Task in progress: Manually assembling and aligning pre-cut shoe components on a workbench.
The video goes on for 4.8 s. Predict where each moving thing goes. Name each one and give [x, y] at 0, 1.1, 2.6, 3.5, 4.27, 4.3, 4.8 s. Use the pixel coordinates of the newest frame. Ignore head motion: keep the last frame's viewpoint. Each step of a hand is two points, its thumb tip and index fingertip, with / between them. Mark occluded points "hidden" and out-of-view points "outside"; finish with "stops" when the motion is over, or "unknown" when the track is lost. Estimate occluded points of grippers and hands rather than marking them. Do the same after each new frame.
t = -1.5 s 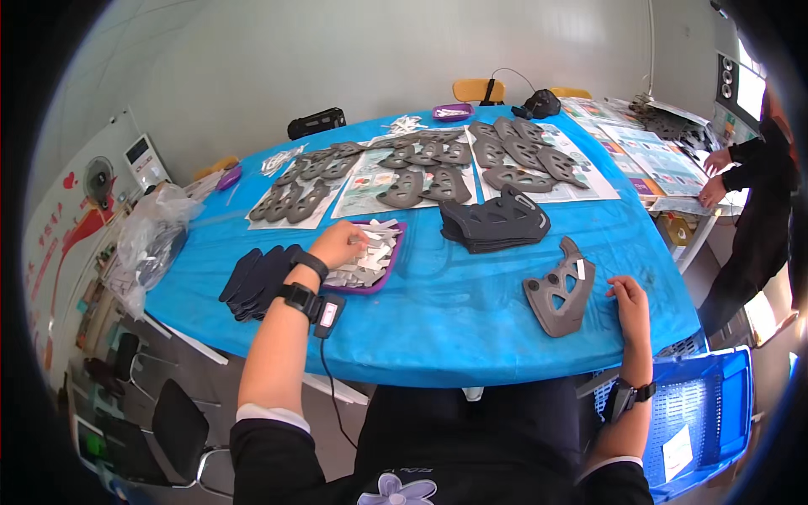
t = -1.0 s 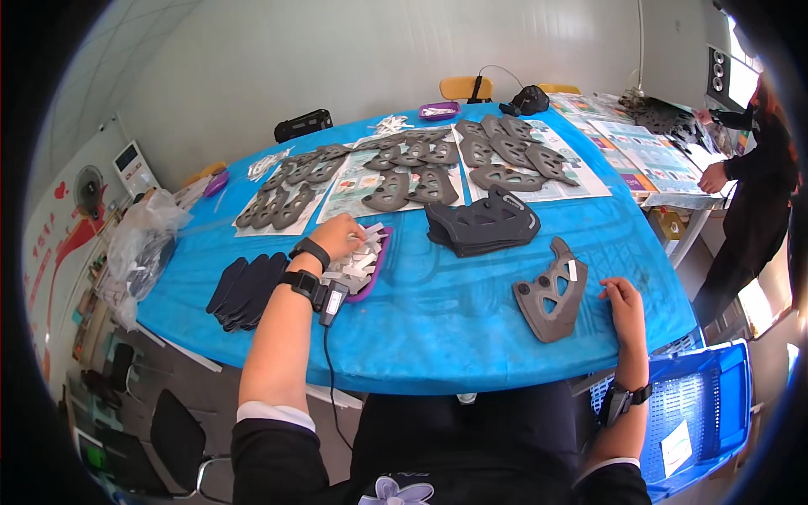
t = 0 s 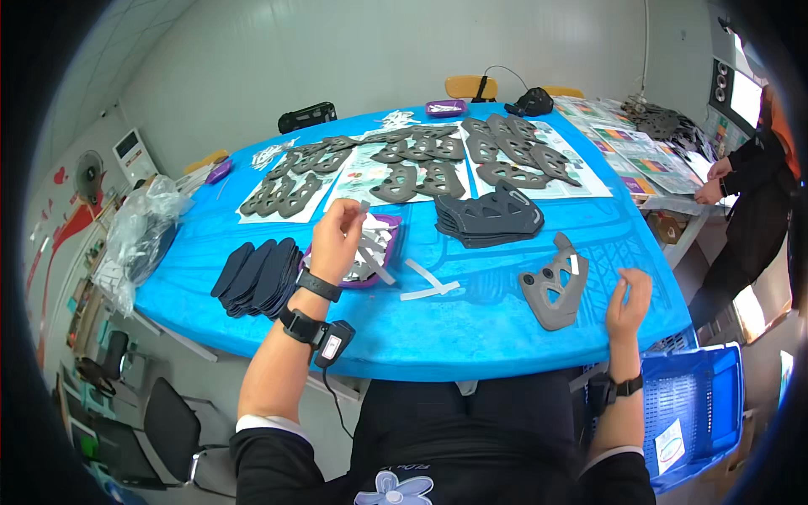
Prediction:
long gray and white strip: [361, 212] [318, 212] [331, 239] [307, 243] [300, 249] [301, 248] hidden
small bunch of gray strips: [375, 264] [357, 229] [404, 177] hidden hidden hidden hidden
pair of thin pale strips: [428, 283] [428, 283] [428, 283] [426, 282] [338, 216] [338, 216] hidden
left hand: [362, 215]/[358, 208] [318, 210]/[312, 204] [342, 238]/[333, 226] [312, 236]/[295, 237] [306, 242]/[290, 241] [306, 243]/[290, 242] [271, 245]/[271, 240]
right hand: [623, 279]/[621, 271] [366, 243]/[362, 237] [400, 181]/[400, 188] [437, 299]/[445, 278] [350, 228]/[358, 201] [343, 230]/[353, 195] [581, 504]/[589, 504]

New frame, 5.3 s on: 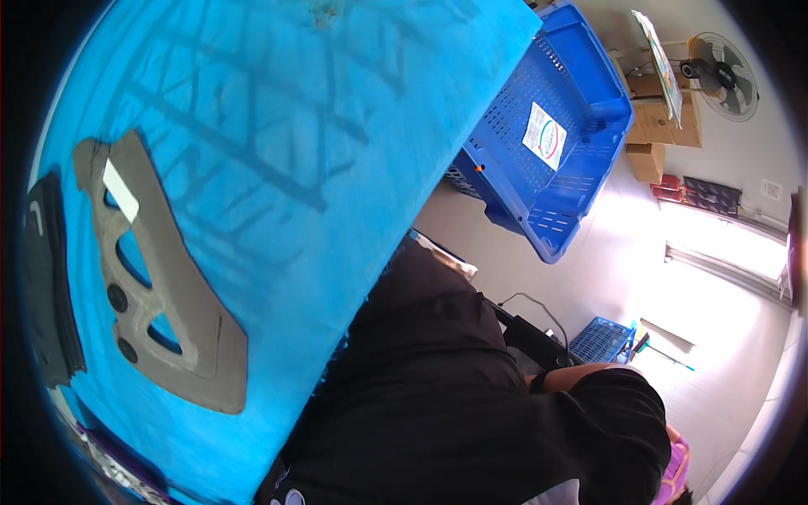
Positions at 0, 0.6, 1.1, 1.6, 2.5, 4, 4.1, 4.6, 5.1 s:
right hand: [503, 391]/[483, 379] [492, 399]/[471, 387] [492, 392]/[473, 379] [497, 353]/[496, 318] [513, 301]/[501, 300] [440, 315]/[435, 305] [488, 278]/[487, 269] [504, 284]/[503, 274] [493, 274]/[494, 263]

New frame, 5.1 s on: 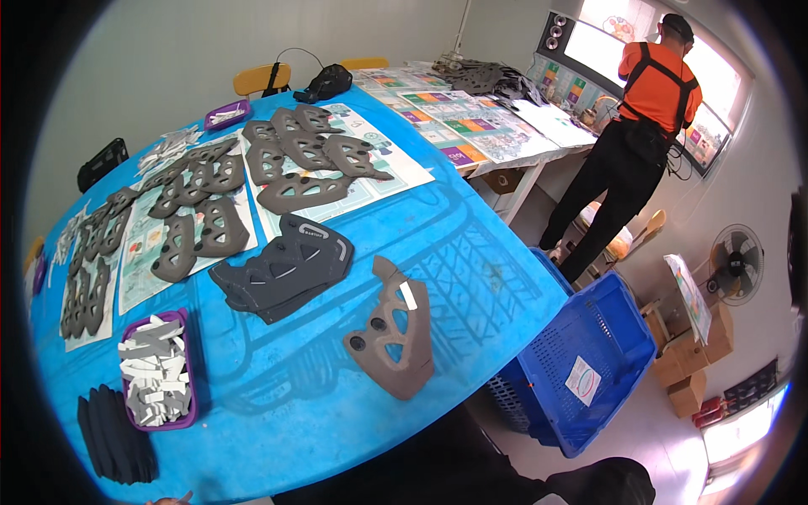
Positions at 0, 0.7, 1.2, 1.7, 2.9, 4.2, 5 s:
long gray and white strip: hidden outside outside [281, 454] [383, 504] [359, 496] [367, 502]
gray shoe panel with cutouts: [394, 337] [394, 337] [394, 337] [398, 338] [402, 355] stops
left hand: [157, 497]/[145, 488] [173, 502]/[148, 493] [231, 497]/[172, 487] [269, 454]/[275, 436] [347, 502]/[352, 499] outside outside
right hand: [526, 468]/[528, 463] [525, 450]/[524, 442] [441, 303]/[431, 266] [433, 290]/[433, 277] [377, 494]/[377, 493] [364, 498]/[356, 490] outside/[359, 501]

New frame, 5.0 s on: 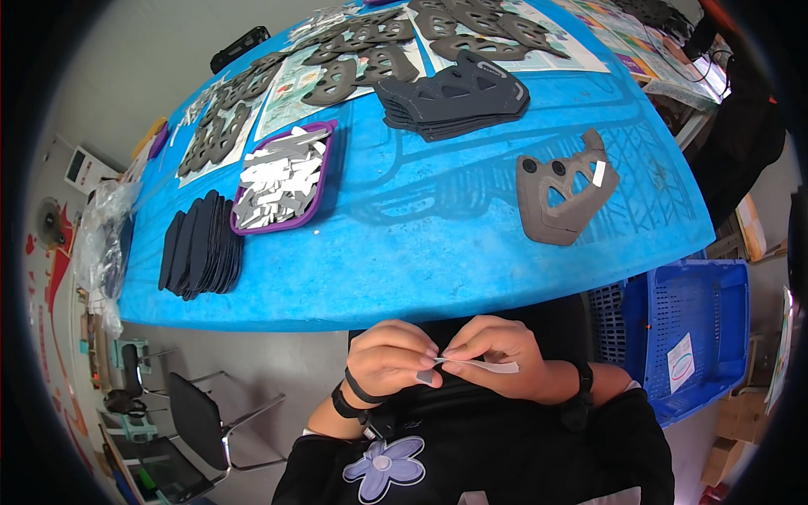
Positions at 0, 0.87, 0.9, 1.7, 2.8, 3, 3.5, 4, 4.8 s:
long gray and white strip: [457, 362] [452, 354] [451, 354] [444, 354] [456, 342] [454, 341] [458, 311] [457, 257] [456, 271]
left hand: [440, 381]/[428, 360] [437, 378]/[424, 356] [439, 379]/[427, 357] [444, 366]/[437, 352] [421, 352]/[429, 342] [444, 354]/[449, 323] [429, 318]/[419, 322] [427, 260]/[408, 274] [432, 278]/[434, 272]
right hand: [449, 369]/[449, 357] [456, 358]/[453, 349] [457, 358]/[453, 350] [451, 356]/[450, 350] [466, 343]/[467, 335] [463, 344]/[465, 337] [486, 306]/[485, 304] [489, 250]/[501, 253] [476, 276]/[474, 268]

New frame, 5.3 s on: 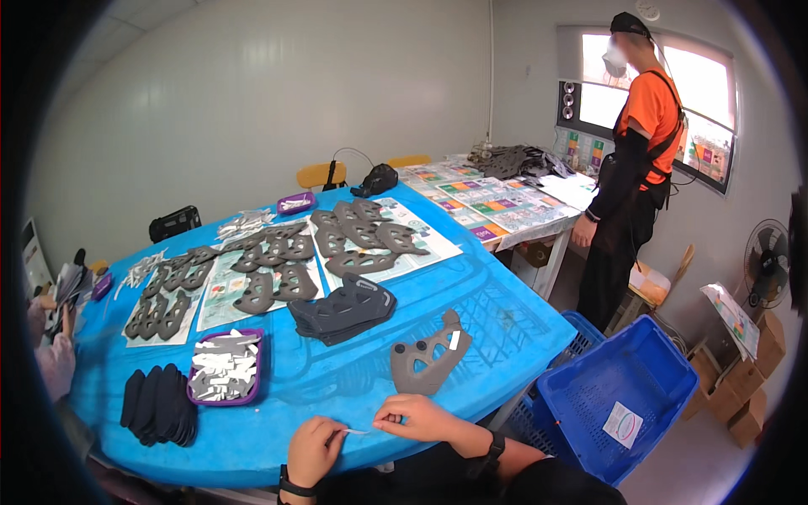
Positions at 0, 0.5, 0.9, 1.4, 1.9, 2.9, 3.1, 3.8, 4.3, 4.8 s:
long gray and white strip: [355, 432] [357, 449] [362, 438] [366, 425] [358, 432] [353, 430] [352, 429] [349, 431] [352, 430] [359, 430]
left hand: [343, 434]/[341, 430] [358, 450]/[347, 450] [354, 443]/[342, 442] [375, 452]/[367, 431] [376, 457]/[367, 434] [345, 449]/[350, 431] [342, 449]/[347, 431] [340, 460]/[338, 443] [340, 457]/[337, 438] [346, 455]/[351, 438]
right hand: [377, 424]/[377, 420] [376, 443]/[368, 428] [379, 436]/[378, 430] [373, 422]/[374, 419] [375, 441]/[368, 429] [373, 438]/[361, 426] [373, 437]/[362, 425] [387, 439]/[370, 423] [386, 442]/[368, 423] [391, 442]/[376, 423]

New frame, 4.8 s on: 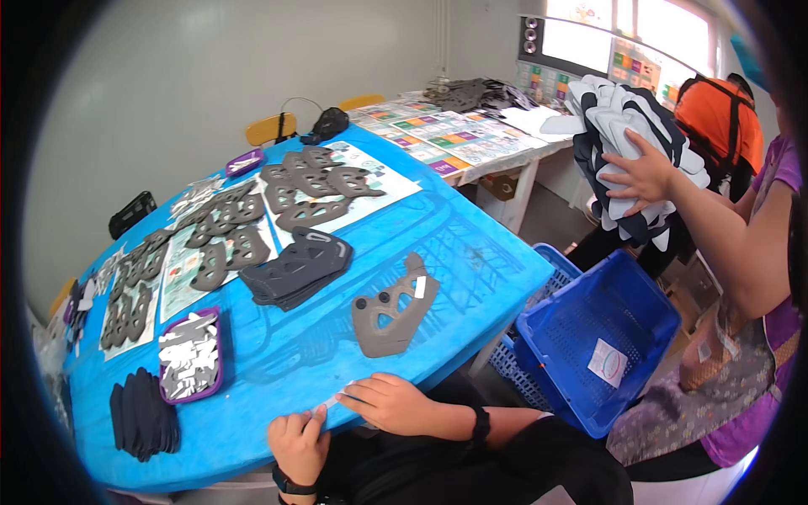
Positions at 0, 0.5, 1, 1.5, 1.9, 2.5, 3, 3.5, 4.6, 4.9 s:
long gray and white strip: [328, 401] [328, 399] [320, 402] [330, 404] [323, 406] [340, 390] [328, 400] [333, 404] [317, 406] [317, 405]
left hand: [321, 430]/[322, 411] [325, 427]/[322, 405] [324, 429]/[320, 410] [331, 431]/[327, 411] [327, 432]/[323, 409] [335, 416]/[329, 401] [324, 425]/[323, 413] [327, 438]/[314, 415] [287, 421]/[277, 407] [296, 431]/[287, 416]
right hand: [363, 410]/[343, 392] [435, 459]/[410, 486] [200, 167]/[215, 146] [339, 404]/[317, 382] [336, 404]/[325, 393] [363, 412]/[341, 396] [356, 414]/[335, 397] [372, 410]/[353, 393] [423, 331]/[404, 288] [412, 326]/[397, 282]

